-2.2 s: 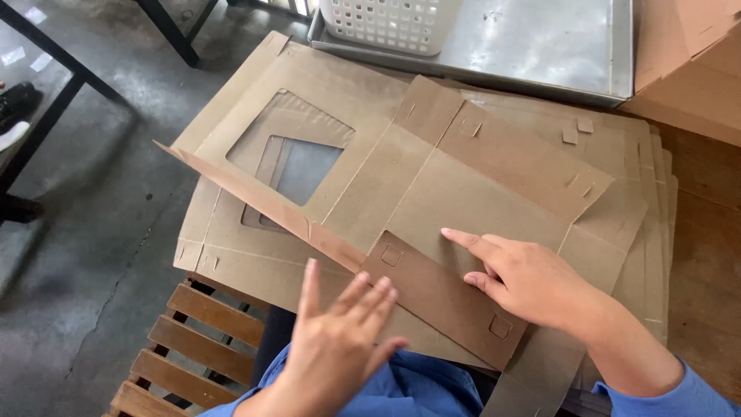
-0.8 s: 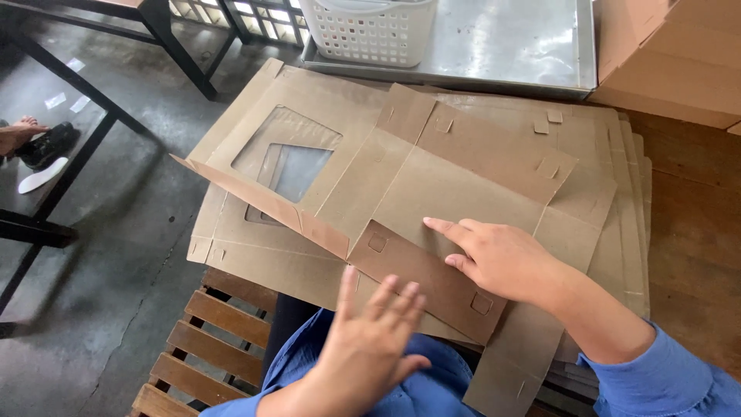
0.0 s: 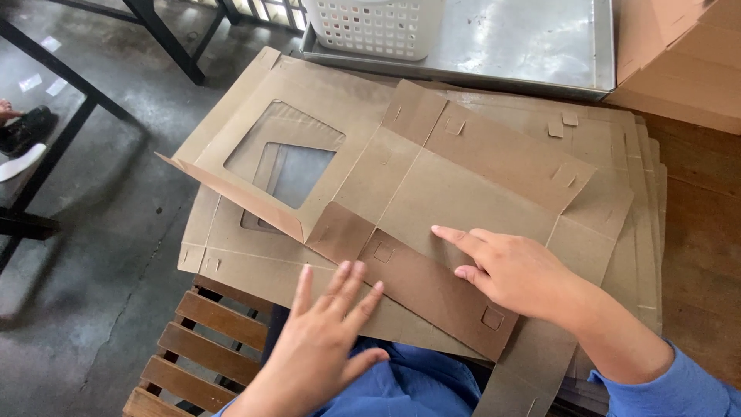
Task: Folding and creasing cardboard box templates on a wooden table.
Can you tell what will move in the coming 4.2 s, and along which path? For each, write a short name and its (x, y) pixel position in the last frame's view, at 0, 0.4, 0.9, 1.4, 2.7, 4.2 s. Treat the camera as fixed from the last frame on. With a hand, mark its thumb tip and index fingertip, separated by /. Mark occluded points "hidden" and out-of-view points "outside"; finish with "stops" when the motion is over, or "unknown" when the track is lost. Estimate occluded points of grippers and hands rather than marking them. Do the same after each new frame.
left hand: (391, 355)/(384, 283) (436, 394)/(445, 312) (474, 376)/(507, 354) (410, 358)/(404, 299) (406, 342)/(388, 284) (382, 342)/(376, 291)

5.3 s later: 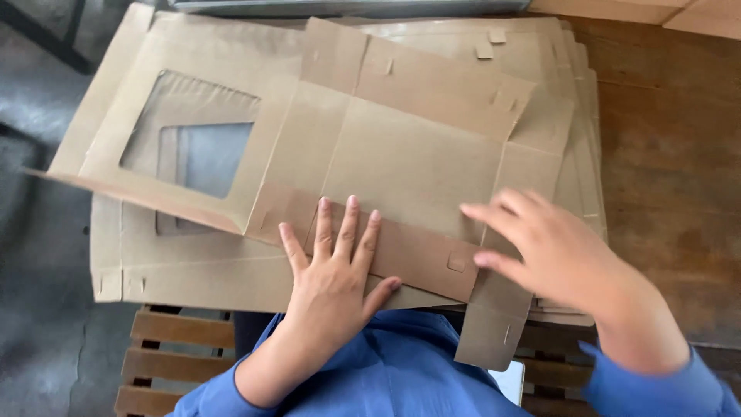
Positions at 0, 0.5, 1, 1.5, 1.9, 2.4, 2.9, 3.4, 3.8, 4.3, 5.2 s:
brown cardboard box template with window: (328, 147) (341, 142) (353, 144) (354, 144) (353, 146) (346, 153) (349, 150) (357, 151) stops
left hand: (400, 281)/(376, 215) (403, 284)/(381, 214) (403, 283)/(394, 213) (417, 288)/(417, 214) (421, 289)/(419, 216) (427, 284)/(424, 215) (426, 283)/(433, 222) (426, 283)/(437, 226) (442, 287)/(443, 226) (435, 284)/(449, 228) (443, 283)/(452, 225)
right hand: (477, 260)/(466, 210) (515, 342)/(503, 268) (486, 273)/(550, 230) (423, 313)/(453, 235) (450, 327)/(539, 261) (459, 306)/(522, 242) (438, 307)/(487, 236) (419, 309)/(469, 236) (445, 277)/(519, 211) (481, 281)/(528, 215) (434, 273)/(491, 201)

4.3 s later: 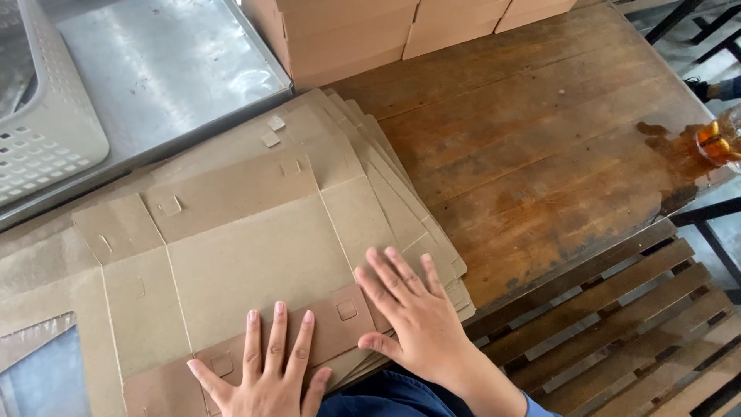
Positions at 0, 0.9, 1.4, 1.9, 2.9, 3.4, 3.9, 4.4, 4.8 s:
right hand: (357, 342)/(360, 267) (313, 362)/(323, 274) (335, 341)/(344, 261) (341, 379)/(334, 297) (348, 371)/(359, 282) (363, 376)/(364, 287) (347, 365)/(365, 271) (332, 375)/(338, 283) (343, 384)/(349, 294)

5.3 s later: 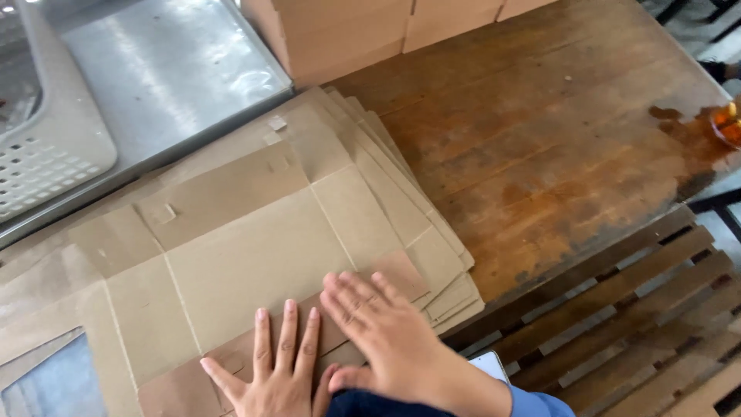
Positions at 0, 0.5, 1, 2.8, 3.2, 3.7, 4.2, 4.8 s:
right hand: (329, 386)/(323, 292) (305, 399)/(307, 295) (334, 319)/(342, 243) (296, 385)/(278, 302) (342, 319)/(347, 243) (315, 376)/(303, 292) (303, 396)/(288, 305) (363, 306)/(375, 286)

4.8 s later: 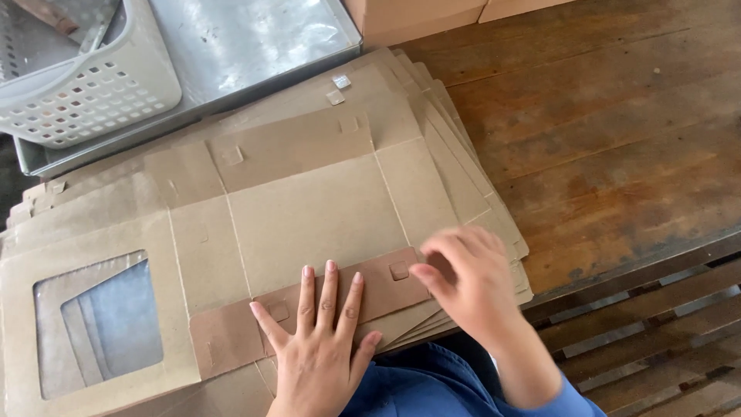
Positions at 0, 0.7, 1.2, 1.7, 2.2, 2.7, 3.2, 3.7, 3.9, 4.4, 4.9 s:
brown cardboard box template with window: (233, 248) (229, 251) (243, 276) (234, 282) (242, 275) (240, 279) (264, 277) (268, 279) (267, 281) (258, 281) (259, 278)
left hand: (381, 330)/(360, 276) (380, 335)/(351, 275) (354, 370)/(359, 342) (265, 341)/(236, 302) (325, 355)/(272, 308) (336, 361)/(277, 293) (351, 371)/(299, 296) (353, 369)/(301, 295) (353, 364)/(301, 296) (354, 364)/(298, 294) (359, 360)/(299, 287)
right hand: (414, 274)/(424, 257) (456, 281)/(465, 246) (435, 279)/(457, 227) (407, 284)/(447, 206) (415, 279)/(442, 214) (450, 253)/(453, 211) (390, 286)/(385, 224) (348, 207)/(348, 144) (343, 195)/(341, 133) (359, 378)/(345, 295) (337, 251)/(330, 186)

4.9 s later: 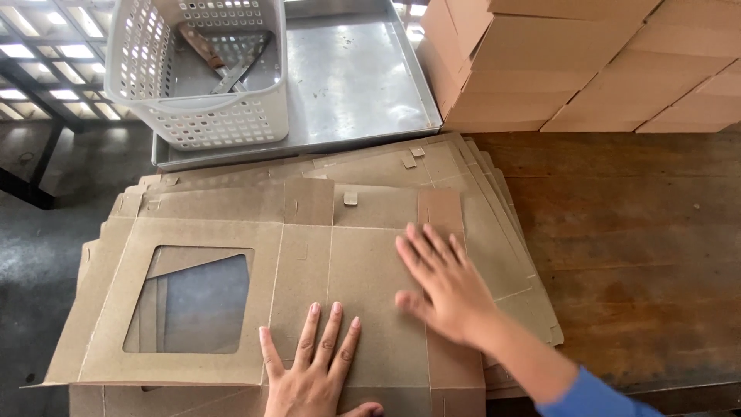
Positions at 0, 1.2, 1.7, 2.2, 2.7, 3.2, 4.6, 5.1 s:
left hand: (388, 408)/(357, 319) (385, 400)/(357, 316) (384, 396)/(357, 314) (385, 394)/(358, 313) (390, 384)/(352, 306) (397, 382)/(358, 306) stops
right hand: (396, 295)/(400, 236) (398, 352)/(419, 287) outside/(411, 337) (393, 416)/(425, 332) (377, 385)/(406, 303) (390, 387)/(422, 308) (396, 238)/(414, 186) (404, 319)/(418, 254)

